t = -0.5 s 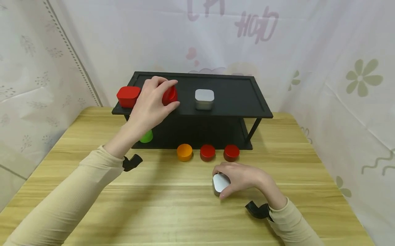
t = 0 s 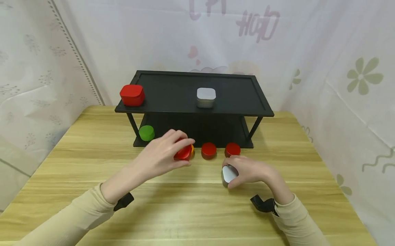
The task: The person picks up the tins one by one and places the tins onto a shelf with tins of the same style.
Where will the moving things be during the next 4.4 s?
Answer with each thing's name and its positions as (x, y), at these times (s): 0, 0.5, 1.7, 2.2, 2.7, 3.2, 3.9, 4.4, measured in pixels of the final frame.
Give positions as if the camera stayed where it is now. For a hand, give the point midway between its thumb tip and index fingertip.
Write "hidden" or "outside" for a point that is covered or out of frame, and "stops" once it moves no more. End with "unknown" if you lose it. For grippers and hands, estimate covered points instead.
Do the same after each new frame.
red square tin: (183, 152) (186, 172) (184, 172) (184, 172) (184, 172) (184, 172) (179, 171) (176, 170)
silver square tin: (206, 97) (206, 97) (208, 94) (209, 167) (205, 172) (203, 171) (197, 170) (197, 170)
silver square tin: (230, 175) (233, 171) (233, 171) (233, 170) (231, 170) (229, 170) (223, 169) (222, 169)
left hand: (187, 154) (188, 176) (208, 95) (208, 167) (204, 174) (191, 172) (194, 172) (183, 170)
right hand: (222, 180) (225, 176) (226, 175) (226, 174) (224, 175) (221, 175) (214, 173) (213, 172)

